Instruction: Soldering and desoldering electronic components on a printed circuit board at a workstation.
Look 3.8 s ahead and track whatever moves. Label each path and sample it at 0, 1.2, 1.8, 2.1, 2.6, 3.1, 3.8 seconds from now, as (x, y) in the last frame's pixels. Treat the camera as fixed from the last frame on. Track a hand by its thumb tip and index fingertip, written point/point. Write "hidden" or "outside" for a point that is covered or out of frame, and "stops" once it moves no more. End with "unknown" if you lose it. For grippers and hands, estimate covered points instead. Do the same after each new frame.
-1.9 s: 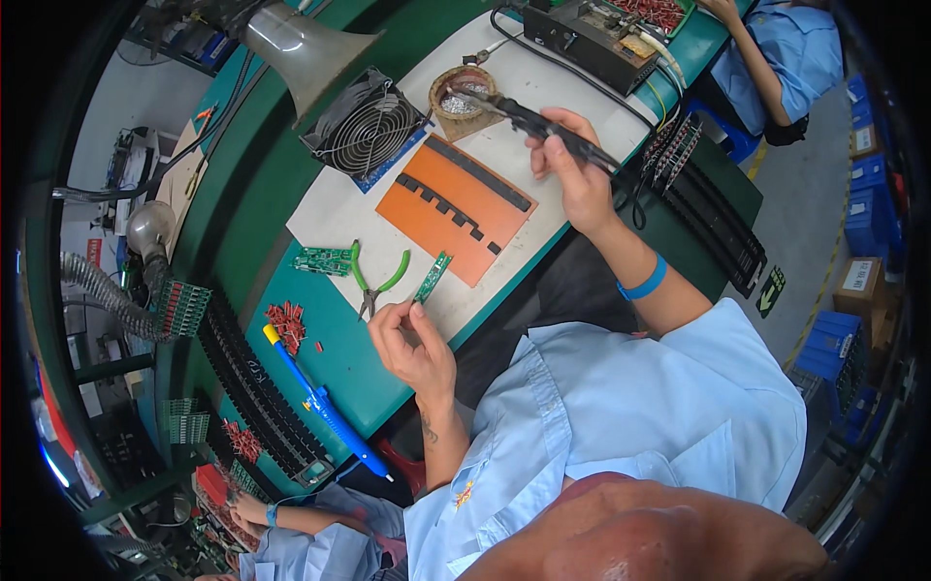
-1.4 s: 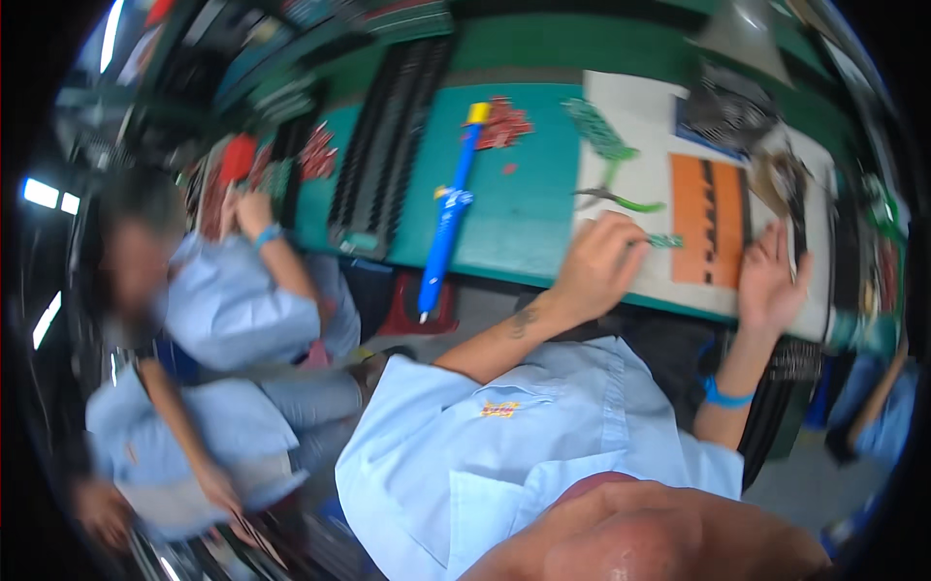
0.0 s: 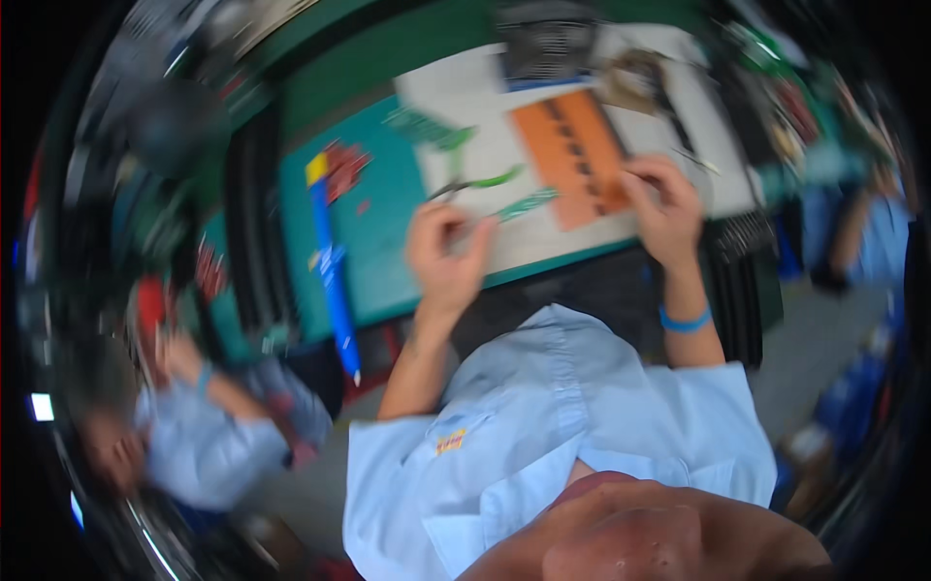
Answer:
left hand: (484, 220)/(464, 222) (468, 206)/(453, 203) (473, 205)/(457, 206) stops
right hand: (624, 177)/(627, 170) (606, 161)/(611, 155) (604, 160)/(606, 153) (605, 164)/(611, 159) (605, 165)/(611, 158) (605, 171)/(612, 162) (598, 172)/(606, 161)

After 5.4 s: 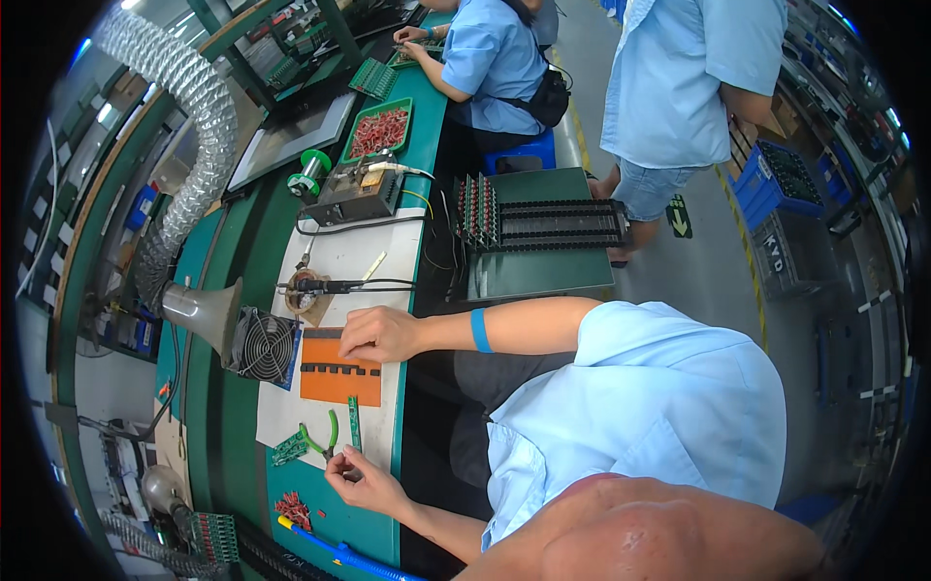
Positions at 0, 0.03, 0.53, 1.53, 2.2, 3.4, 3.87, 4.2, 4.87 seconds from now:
left hand: (344, 449)/(345, 457) (343, 449)/(344, 457) (358, 429)/(340, 441) (357, 420)/(336, 438) (359, 418)/(340, 431) (352, 443)/(337, 449) (357, 441)/(336, 447) (397, 474)/(291, 475) unknown
right hand: (352, 359)/(347, 356) (351, 360)/(347, 357) (359, 331)/(350, 329) (355, 330)/(348, 324) (358, 314)/(354, 308) (359, 350)/(357, 347) (358, 350)/(348, 344) stops

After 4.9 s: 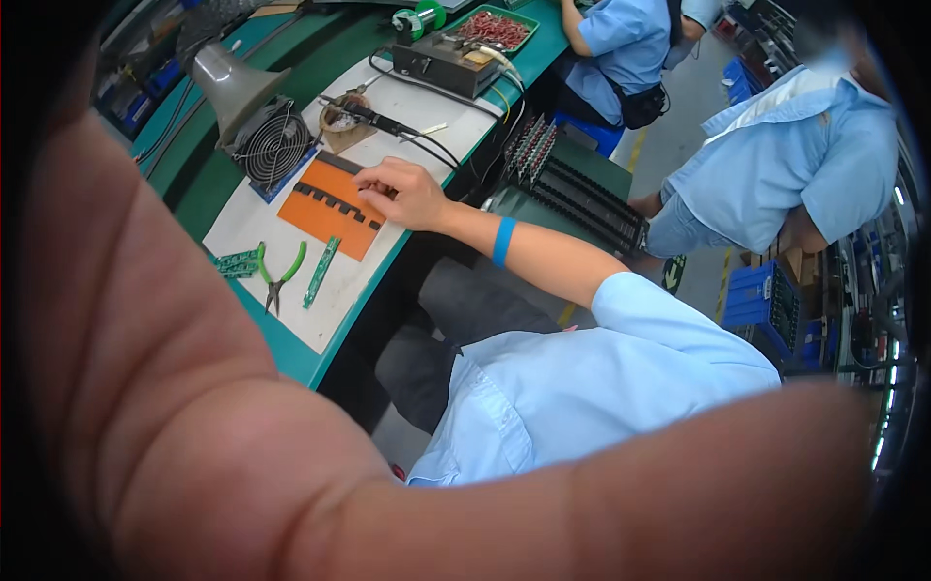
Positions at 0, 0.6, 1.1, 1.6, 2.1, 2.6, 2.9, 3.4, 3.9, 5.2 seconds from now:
right hand: (364, 199)/(360, 185) (369, 198)/(366, 186) (368, 195)/(364, 185) (368, 194)/(363, 181) (374, 194)/(368, 183) (371, 193)/(369, 187) (373, 188)/(368, 181) (372, 189)/(368, 184) (371, 190)/(366, 187) (527, 238)/(528, 225)

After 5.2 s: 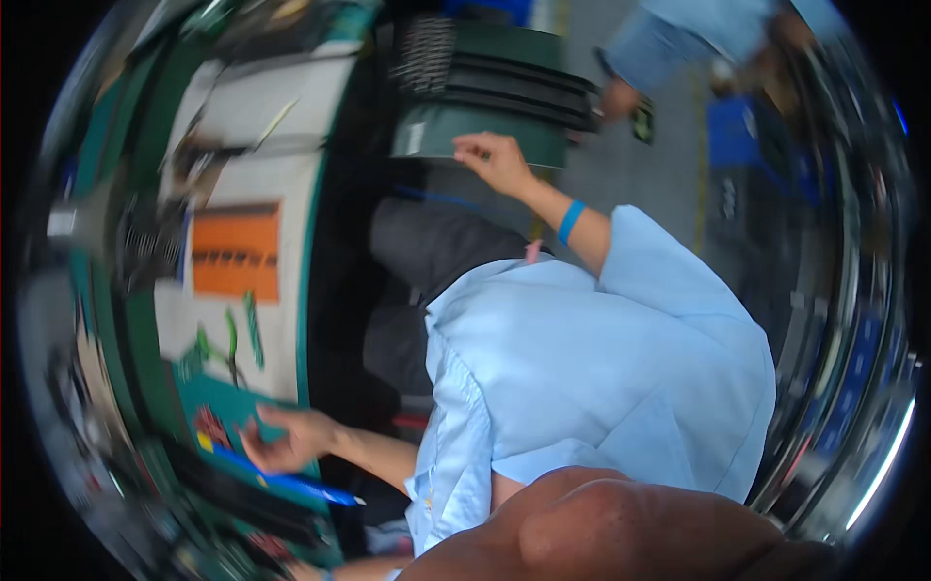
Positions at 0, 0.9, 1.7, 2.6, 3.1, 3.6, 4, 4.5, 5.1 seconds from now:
black soldering iron: (225, 151) (225, 151) (225, 151) (225, 151) (225, 151) (217, 145) (259, 129) (233, 190) (246, 215)
narrow green circuit board: (253, 328) (253, 328) (253, 328) (253, 328) (253, 328) (252, 336) (259, 336) (247, 347) (252, 342)
left hand: (251, 400)/(237, 436) (392, 270)/(382, 272) (343, 285)/(323, 290) (396, 349)/(379, 338) (278, 344)/(250, 339) (251, 360)/(239, 349) (260, 356)/(246, 337) (276, 361)/(244, 367) (294, 341)/(254, 349)
right hand: (461, 157)/(457, 142) (713, 233)/(711, 240) (466, 259)/(444, 215) (399, 262)/(392, 253) (302, 242)/(273, 224) (235, 131)/(232, 140) (265, 140)/(264, 103) (263, 192)/(244, 151) (277, 226)/(257, 191)

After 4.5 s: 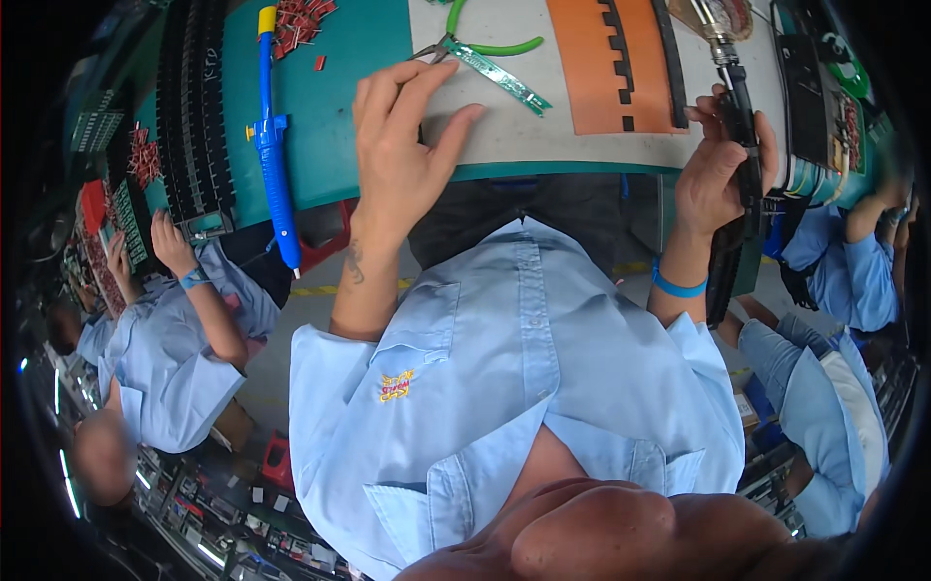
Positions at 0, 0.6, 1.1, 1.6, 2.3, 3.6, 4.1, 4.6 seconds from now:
black soldering iron: (736, 109) (687, 92) (677, 92) (676, 96) (675, 95) (557, 209) (544, 236) (538, 221)
blue desoldering pump: (269, 138) (269, 138) (269, 138) (269, 138) (269, 138) (495, 231) (532, 248) (503, 236)
left hand: (466, 109)/(452, 66) (502, 130)/(474, 71) (465, 88)/(469, 45) (442, 80)/(476, 51) (448, 112)/(487, 74) (489, 233)/(482, 216) (518, 247)/(516, 230) (484, 240)/(479, 221)
right hand: (732, 152)/(758, 113) (661, 118)/(704, 103) (653, 112)/(691, 93) (649, 110)/(685, 92) (653, 111)/(687, 94) (574, 266)/(572, 175) (550, 263)/(541, 205) (548, 260)/(547, 201)

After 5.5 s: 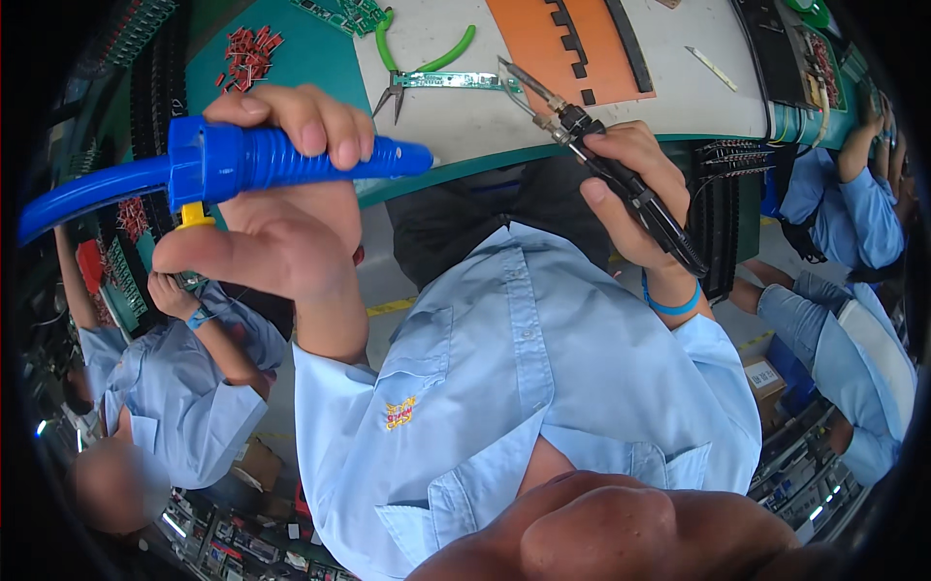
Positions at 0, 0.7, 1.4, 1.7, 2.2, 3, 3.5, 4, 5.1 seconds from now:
black soldering iron: (599, 154) (586, 147) (494, 65) (497, 63) (479, 67) (559, 156) (556, 162) (548, 161) (543, 161)
narrow green circuit board: (455, 80) (455, 80) (453, 86) (452, 83) (434, 83) (463, 76) stops
blue desoldering pump: (207, 160) (223, 98) (229, 165) (231, 155) (214, 185) (220, 129) (222, 145) (222, 140) (228, 137)
left hand: (154, 303)/(234, 98) (174, 254)/(271, 34) (177, 289)/(263, 121) (186, 278)/(270, 104) (183, 311)/(235, 134) (199, 261)/(242, 69) (195, 260)/(238, 78) (192, 237)/(244, 84) (197, 240)/(258, 79)
right hand: (581, 183)/(588, 141) (572, 173)/(573, 128) (488, 73)/(459, 30) (491, 74)/(457, 28) (470, 78)/(431, 34) (541, 184)/(543, 130) (534, 178)/(539, 129) (525, 174)/(533, 128) (520, 176)/(534, 136)

